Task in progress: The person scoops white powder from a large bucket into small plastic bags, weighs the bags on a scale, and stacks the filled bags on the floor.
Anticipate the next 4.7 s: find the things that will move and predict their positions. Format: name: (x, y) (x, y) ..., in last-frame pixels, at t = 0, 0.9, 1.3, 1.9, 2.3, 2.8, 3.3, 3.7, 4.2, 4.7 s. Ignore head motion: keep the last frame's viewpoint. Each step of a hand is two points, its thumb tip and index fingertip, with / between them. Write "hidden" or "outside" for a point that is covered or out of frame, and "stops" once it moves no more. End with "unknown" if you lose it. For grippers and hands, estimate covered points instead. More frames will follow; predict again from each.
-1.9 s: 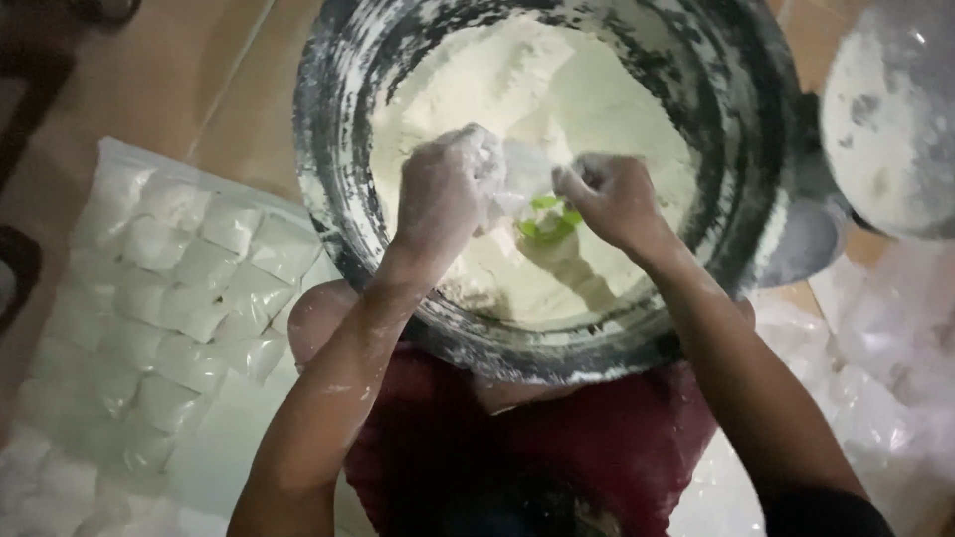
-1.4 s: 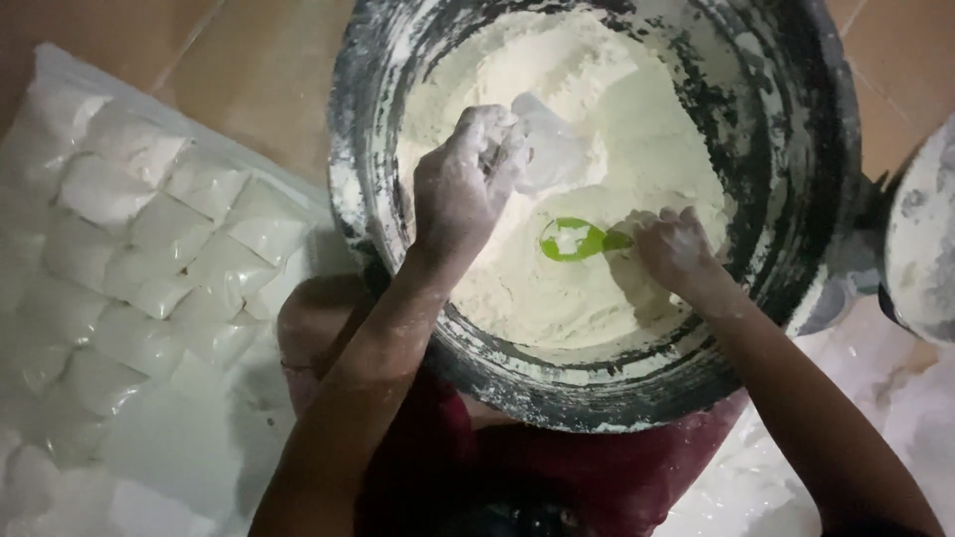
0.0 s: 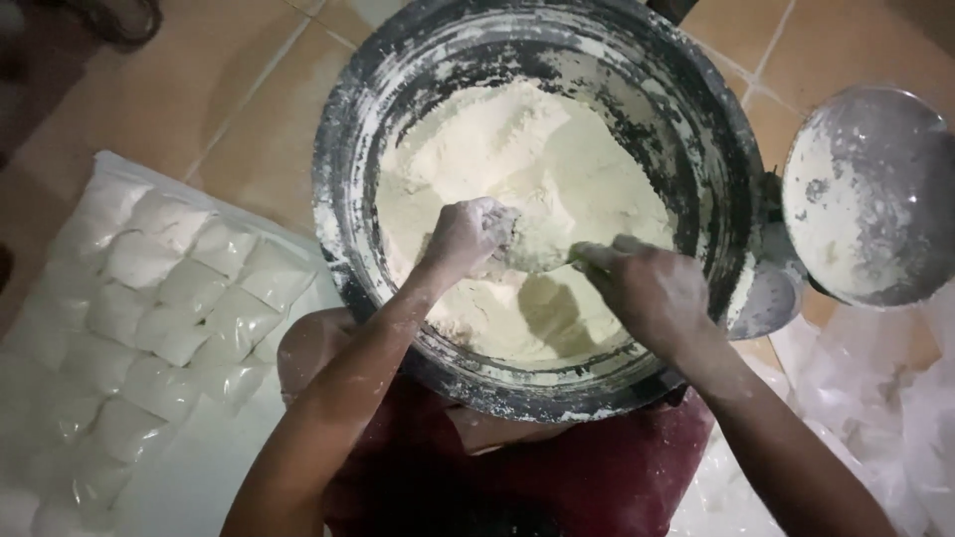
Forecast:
green plastic scoop: (558, 260) (565, 225) (555, 265) (592, 257) (542, 247) (554, 263) (563, 277) (559, 266) stops
small clear plastic bag: (525, 239) (505, 223) (510, 227) (523, 238) (512, 245) (512, 241) (512, 236) (518, 254) (690, 188) (949, 201)
left hand: (504, 228)/(506, 221) (496, 227)/(499, 229) (494, 223)/(492, 223) (497, 223)/(505, 217) (503, 230)/(507, 224) (502, 217)/(505, 221) (504, 221)/(508, 226) (487, 216)/(485, 228) (687, 132)/(648, 152) outside
right hand: (586, 269)/(584, 262) (577, 222)/(600, 230) (576, 258)/(586, 265) (622, 273)/(622, 263) (554, 252)/(562, 260) (466, 206)/(463, 203) (577, 254)/(566, 225) (549, 245)/(553, 245) (747, 212)/(737, 197) outside

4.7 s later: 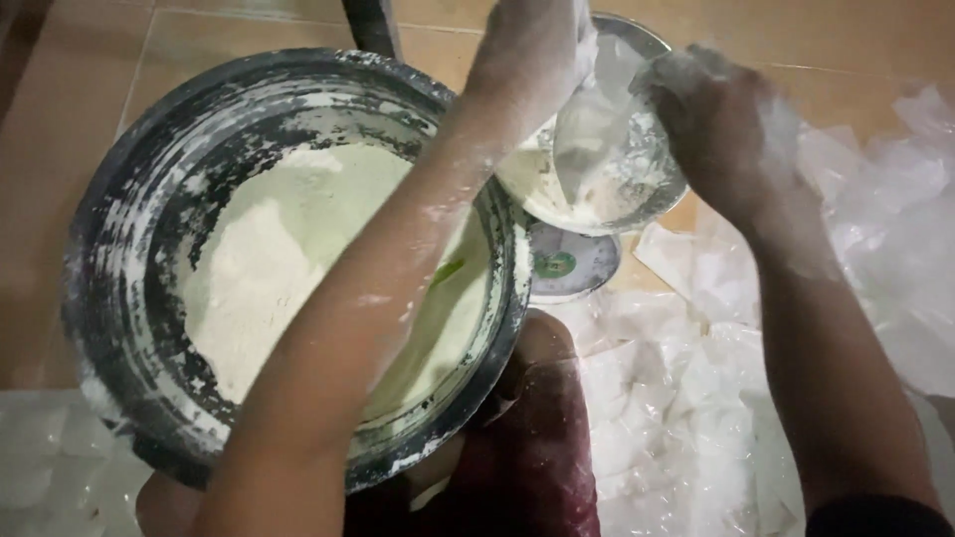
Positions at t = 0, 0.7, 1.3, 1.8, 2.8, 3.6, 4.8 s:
green plastic scoop: (445, 273) (445, 273) (430, 300) (421, 267) (671, 57) (418, 315) (418, 315)
small clear plastic bag: (591, 127) (545, 146) (508, 171) (508, 171) (599, 133) (549, 154) (240, 342)
left hand: (579, 32)/(574, 57) (502, 99)/(507, 110) (290, 286)/(280, 261) (305, 255)/(304, 229) (544, 32)/(566, 21) (511, 119)/(518, 102) (329, 368)/(272, 320)
right hand: (654, 91)/(652, 87) (587, 180)/(576, 161) (445, 281)/(448, 274) (466, 265)/(478, 260) (759, 67)/(769, 63) (473, 228)/(504, 225) (257, 265)/(292, 267)

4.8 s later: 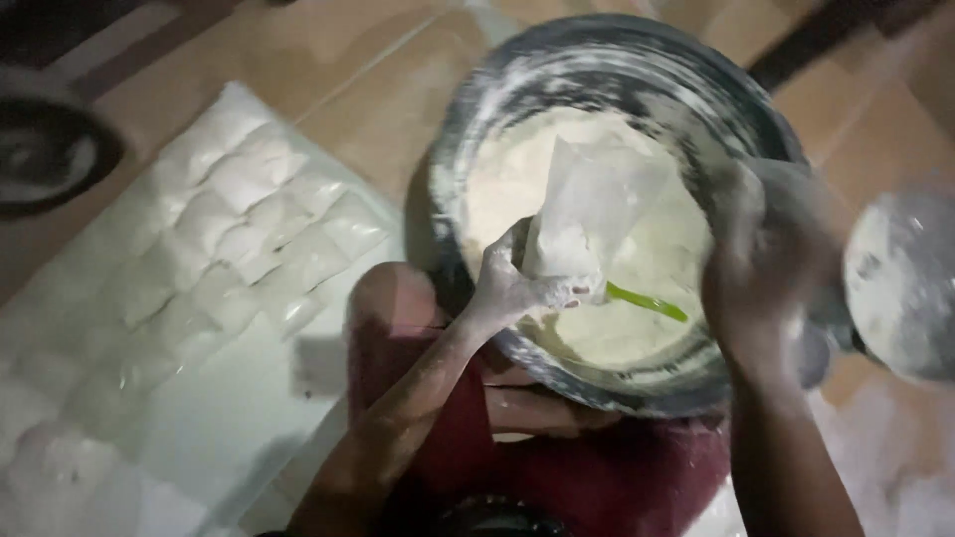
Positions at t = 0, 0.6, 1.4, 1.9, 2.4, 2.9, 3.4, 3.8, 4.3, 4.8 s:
small clear plastic bag: (582, 224) (259, 399) (233, 367) hidden hidden hidden hidden hidden hidden hidden
small clear plastic bag: hidden hidden hidden hidden outside outside outside (684, 328) (556, 248) (561, 212)
left hand: (585, 293)/(562, 224) (331, 408)/(240, 378) (252, 385)/(213, 381) (535, 388)/(549, 373) outside/(716, 530) outside (770, 493)/(753, 489) (624, 321)/(614, 308) (558, 248)/(555, 229) (529, 207)/(518, 199)
right hand: (716, 187)/(720, 207) (299, 356)/(308, 352) (338, 417)/(339, 410) (674, 483)/(673, 476) outside outside (771, 518)/(823, 487) (686, 313)/(749, 291) (574, 218)/(569, 232) (581, 214)/(580, 237)

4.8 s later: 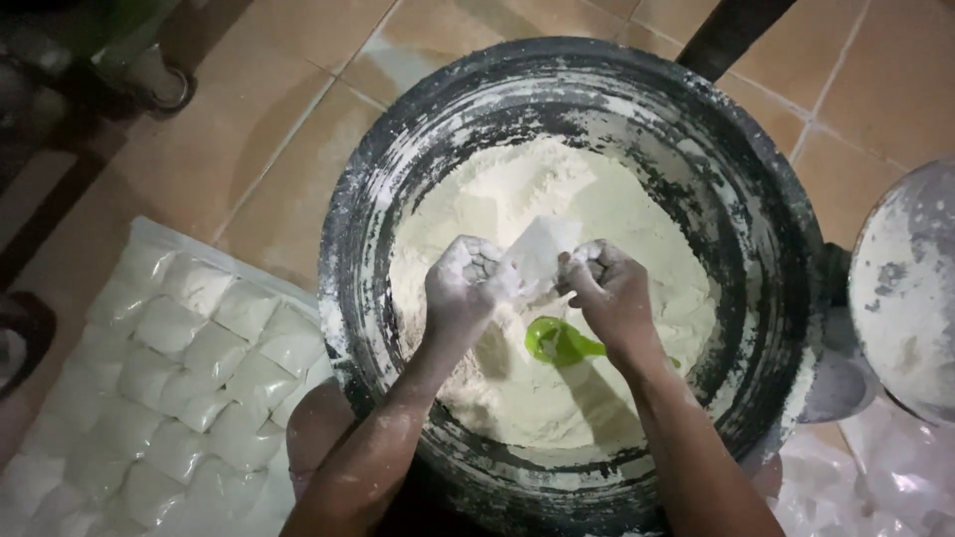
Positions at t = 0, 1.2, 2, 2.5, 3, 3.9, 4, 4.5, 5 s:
green plastic scoop: (563, 343) (587, 324) (643, 390) (633, 376) (604, 379) (564, 384) (572, 395) (618, 363) (607, 379)
small clear plastic bag: (539, 260) (520, 295) (569, 327) (588, 343) (578, 338) (560, 331) (559, 337) (558, 342) (554, 335)
left hand: (504, 265)/(490, 258) (506, 281)/(498, 276) (564, 322)/(558, 319) (581, 339)/(571, 335) (554, 323)/(553, 341) (539, 320)/(538, 320) (541, 323)/(541, 324) (554, 330)/(555, 325) (541, 316)/(546, 322)
right hand: (560, 258)/(567, 278) (659, 327)/(667, 325) (687, 411)/(684, 394) (666, 404)/(660, 399) (531, 320)/(547, 341) (592, 402)/(601, 399) (616, 409)/(632, 405) (647, 381)/(653, 369) (549, 317)/(555, 328)

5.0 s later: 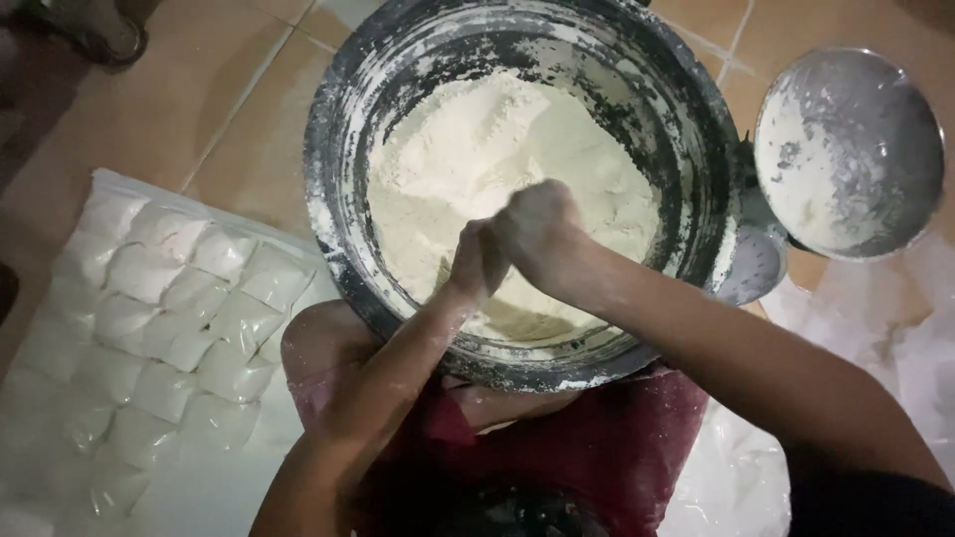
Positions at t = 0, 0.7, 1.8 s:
green plastic scoop: (574, 258) (552, 276) (681, 321)
small clear plastic bag: (528, 244) (523, 236) (922, 179)
left hand: (516, 231)/(521, 237) (513, 222)/(516, 224) outside/(942, 110)
right hand: (523, 223)/(528, 233) (605, 244)/(607, 229) outside

